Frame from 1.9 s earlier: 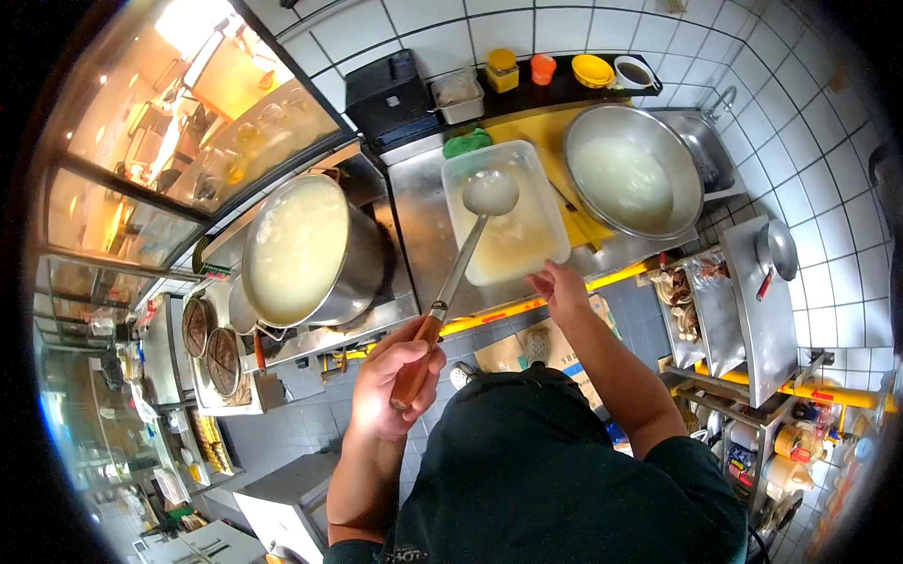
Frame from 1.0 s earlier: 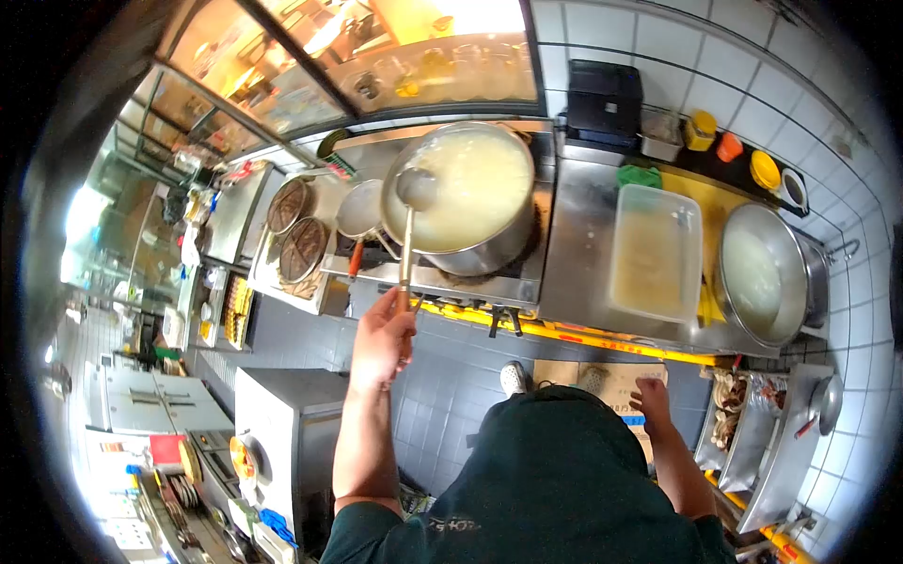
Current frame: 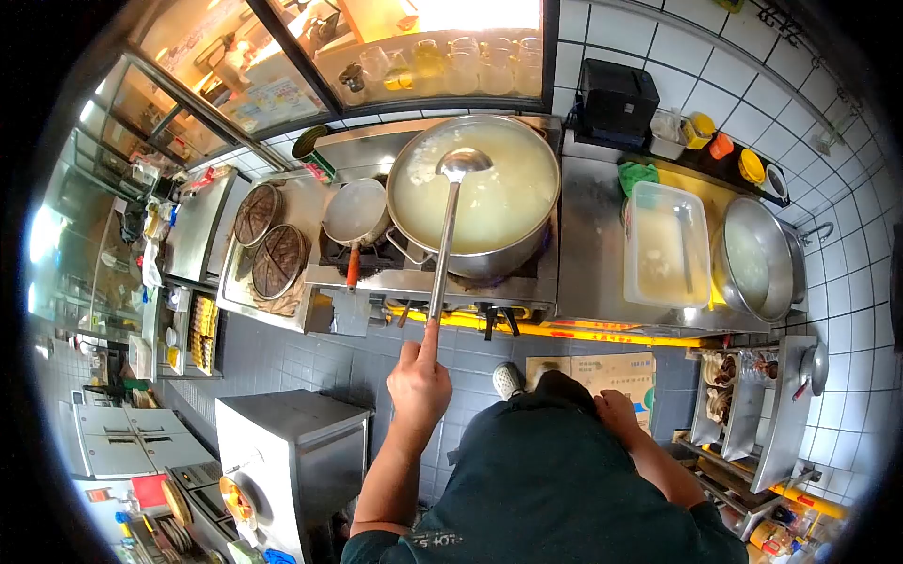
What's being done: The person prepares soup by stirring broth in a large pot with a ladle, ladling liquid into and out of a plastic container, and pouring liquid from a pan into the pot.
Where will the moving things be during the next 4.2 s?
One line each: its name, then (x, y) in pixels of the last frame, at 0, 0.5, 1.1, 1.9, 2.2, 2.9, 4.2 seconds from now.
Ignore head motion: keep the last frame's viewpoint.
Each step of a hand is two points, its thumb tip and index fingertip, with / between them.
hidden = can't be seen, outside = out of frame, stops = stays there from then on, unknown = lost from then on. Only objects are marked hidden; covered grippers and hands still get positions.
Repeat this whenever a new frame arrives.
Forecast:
long steel ladle with wooden handle: (444, 251) (459, 254) (463, 260) (450, 263) (457, 262) (612, 307) (633, 321)
translucent rectangular plastic container: (667, 245) (667, 245) (667, 245) (665, 247) (665, 260) (672, 299) (674, 325)
left hand: (430, 363)/(431, 322) (464, 378)/(453, 339) (464, 379)/(454, 340) (448, 379)/(435, 341) (457, 388)/(440, 348) (529, 416)/(548, 369) (576, 371)/(584, 342)
right hand: (595, 399)/(600, 399) (616, 399)/(614, 378) (612, 389)/(621, 370) (680, 296)/(677, 303) (682, 313)/(680, 320) (685, 356)/(682, 362) (703, 372)/(696, 375)

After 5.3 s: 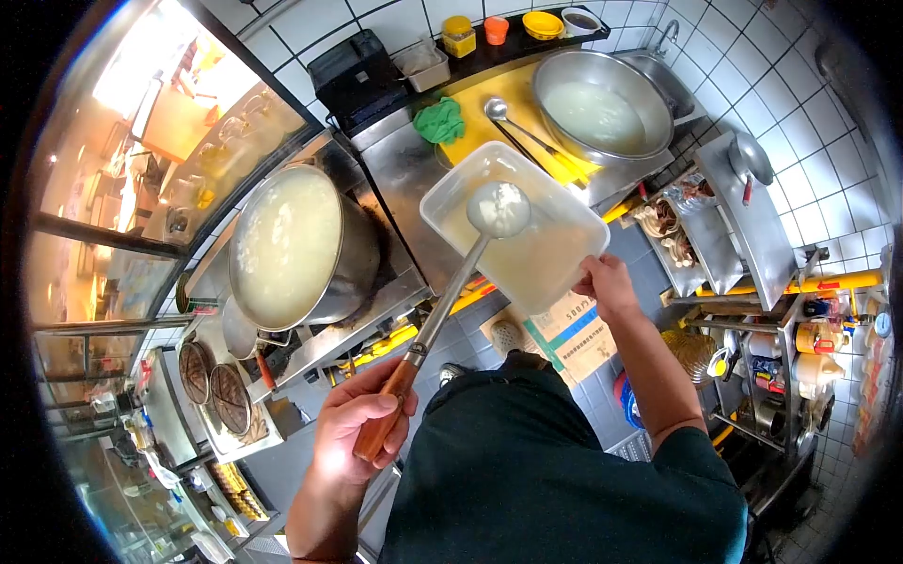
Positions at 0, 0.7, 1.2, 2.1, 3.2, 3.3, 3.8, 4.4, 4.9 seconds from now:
long steel ladle with wooden handle: (446, 303) (442, 284) (385, 280) (249, 350) (242, 374) (243, 374) (246, 371) (237, 365) (254, 348)
translucent rectangular plastic container: (516, 228) (508, 219) (506, 214) (491, 171) (486, 159) stops
left hand: (385, 401)/(407, 360) (383, 376)/(407, 341) (316, 395)/(350, 350) (227, 431)/(240, 403) (235, 433)/(246, 410) (236, 432)/(247, 409) (236, 420)/(250, 401) (254, 416)/(256, 396) (311, 431)/(281, 406)
right hand: (583, 260)/(579, 263) (574, 250)/(570, 254) (570, 246)/(566, 250) (535, 204)/(532, 208) (512, 340)/(525, 337) (523, 339)/(536, 334) (559, 347)/(573, 348) (570, 341)/(581, 344) (570, 336)/(580, 336)

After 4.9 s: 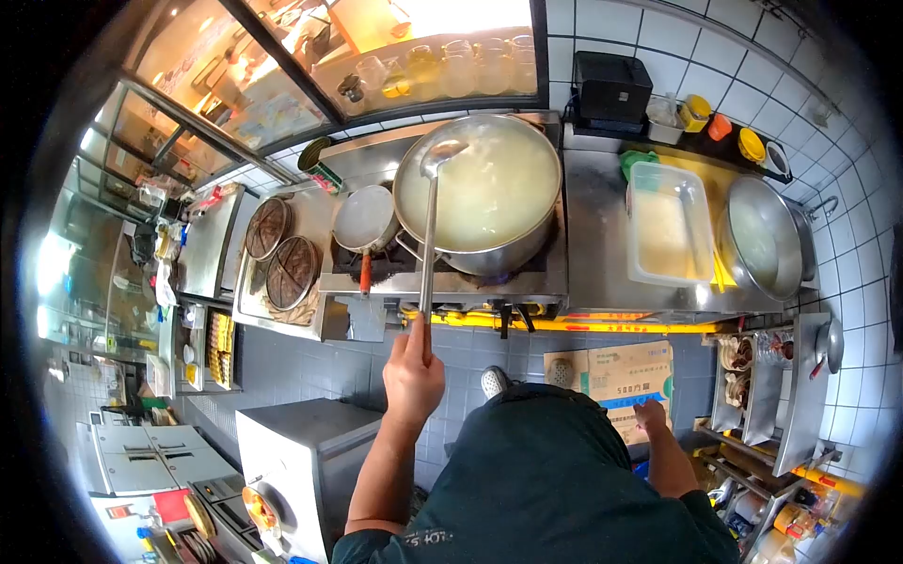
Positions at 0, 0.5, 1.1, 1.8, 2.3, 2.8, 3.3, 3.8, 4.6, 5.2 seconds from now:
long steel ladle with wooden handle: (429, 247) (426, 244) (466, 237) (489, 231) (523, 205) (519, 211) (531, 206) (529, 218) (544, 231) (537, 225)
small metal saucepan with wooden handle: (365, 221) (365, 221) (365, 221) (365, 221) (365, 221) (365, 221) (365, 221) (363, 220) (359, 229) (320, 213)
left hand: (428, 356)/(419, 316) (429, 360)/(418, 321) (488, 350)/(445, 311) (443, 354)/(440, 335) (394, 323)/(390, 320) (396, 304)/(397, 307) (349, 297)/(357, 304) (375, 271)/(373, 278) (359, 280)/(358, 287) (299, 275)/(297, 280)
right hand: (636, 405)/(643, 410) (638, 365)/(640, 376) (530, 355)/(518, 359) (501, 327)/(491, 310) (531, 325)/(526, 306) (530, 352)/(529, 340) (555, 343)/(560, 319) (567, 347)/(571, 325) (584, 354)/(588, 332) (594, 338)/(597, 316)

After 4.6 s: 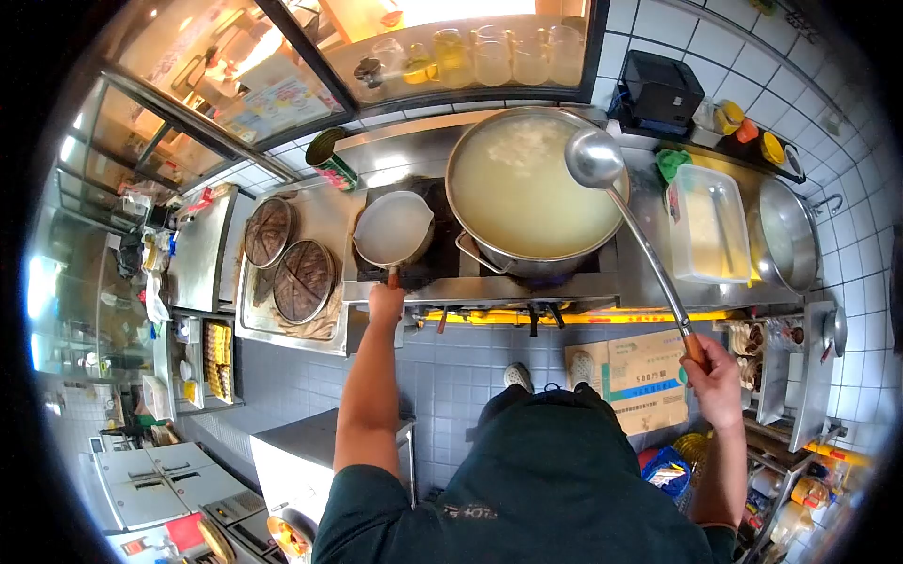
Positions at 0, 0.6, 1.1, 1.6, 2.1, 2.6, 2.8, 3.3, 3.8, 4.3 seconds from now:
long steel ladle with wooden handle: (643, 244) (637, 237) (661, 235) (697, 245) (707, 244) (707, 242) (703, 240) (687, 240) (664, 231) (603, 227)
small metal saucepan with wooden handle: (392, 231) (352, 215) (404, 183) (456, 177) (462, 161) (462, 128) (482, 118) (467, 86) (377, 213) (396, 223)
left hand: (400, 290)/(398, 298) (338, 292)/(334, 298) (343, 263)/(336, 267) (378, 222)/(370, 220) (377, 181)/(367, 178) (398, 131)/(386, 126) (428, 126)/(416, 128) (403, 109)/(390, 96) (378, 278)/(372, 286) (391, 280)/(363, 277)
right hand: (687, 364)/(688, 343) (694, 348)/(694, 327) (719, 334)/(716, 310) (746, 339)/(746, 316) (753, 334)/(751, 310) (753, 332)/(751, 307) (752, 330)/(749, 305) (739, 332)/(735, 305) (720, 337)/(715, 313) (650, 351)/(650, 326)

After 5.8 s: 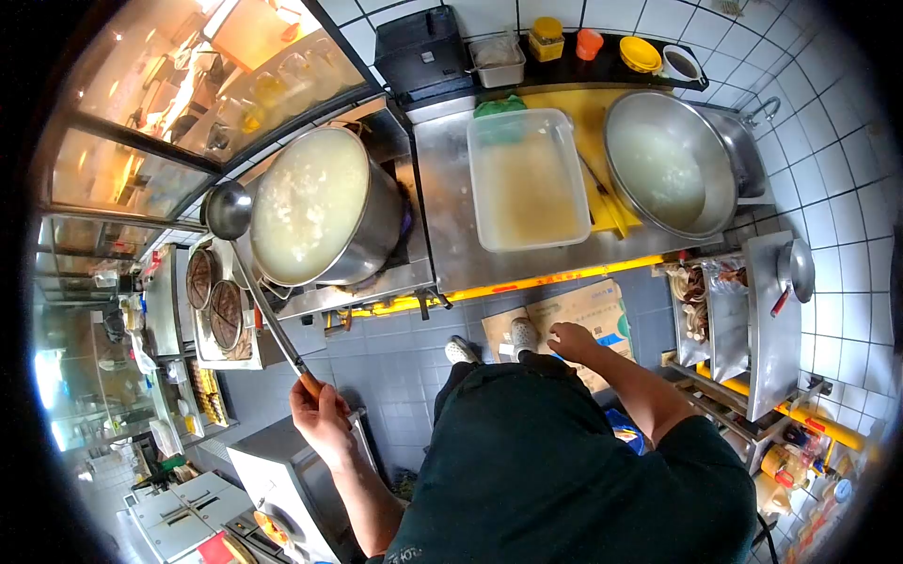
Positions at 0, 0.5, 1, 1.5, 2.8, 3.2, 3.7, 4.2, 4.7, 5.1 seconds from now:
long steel ladle with wooden handle: (262, 303) (250, 294) (255, 302) (229, 278) (247, 242) (256, 250) (248, 267) (246, 275) (252, 260) (354, 216)
left hand: (327, 387)/(314, 376) (306, 382)/(292, 373) (283, 389)/(272, 370) (246, 342)/(246, 322) (266, 310)/(254, 285) (253, 290)/(257, 281) (228, 301)/(241, 293) (220, 319)/(236, 309) (216, 320)/(238, 301) (292, 302)/(322, 273)
right hand: (547, 343)/(554, 337) (546, 348)/(550, 336) (534, 361)/(541, 350) (531, 387)/(540, 377) (590, 347)/(595, 337) (589, 358)/(594, 351) (593, 349)/(598, 342) (595, 345)/(599, 336) (600, 341)/(604, 333) (614, 343)/(617, 339)

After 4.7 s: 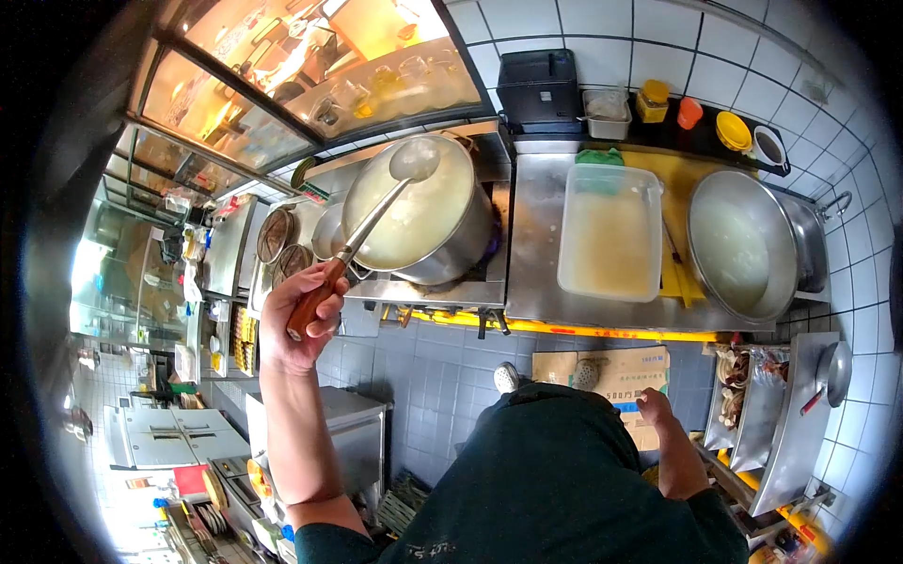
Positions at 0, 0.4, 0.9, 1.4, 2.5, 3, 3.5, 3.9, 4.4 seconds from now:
long steel ladle with wooden handle: (363, 233) (473, 224) (689, 265) (724, 270) (336, 238) (357, 242) stops
left hand: (313, 273)/(337, 264) (403, 278)/(432, 263) (636, 310)/(641, 292) (679, 332)/(690, 299) (353, 310)/(341, 282) (341, 277)/(350, 268) (318, 273)/(337, 270) (318, 283)/(337, 280) (317, 284)/(340, 272)
right hand: (638, 401)/(644, 395) (650, 406)/(654, 403) (663, 428)/(667, 422) (660, 440)/(664, 437) (627, 404)/(633, 398) (628, 410)/(634, 406) (635, 407)/(639, 407) (641, 405)/(645, 400) (644, 403)/(649, 396)

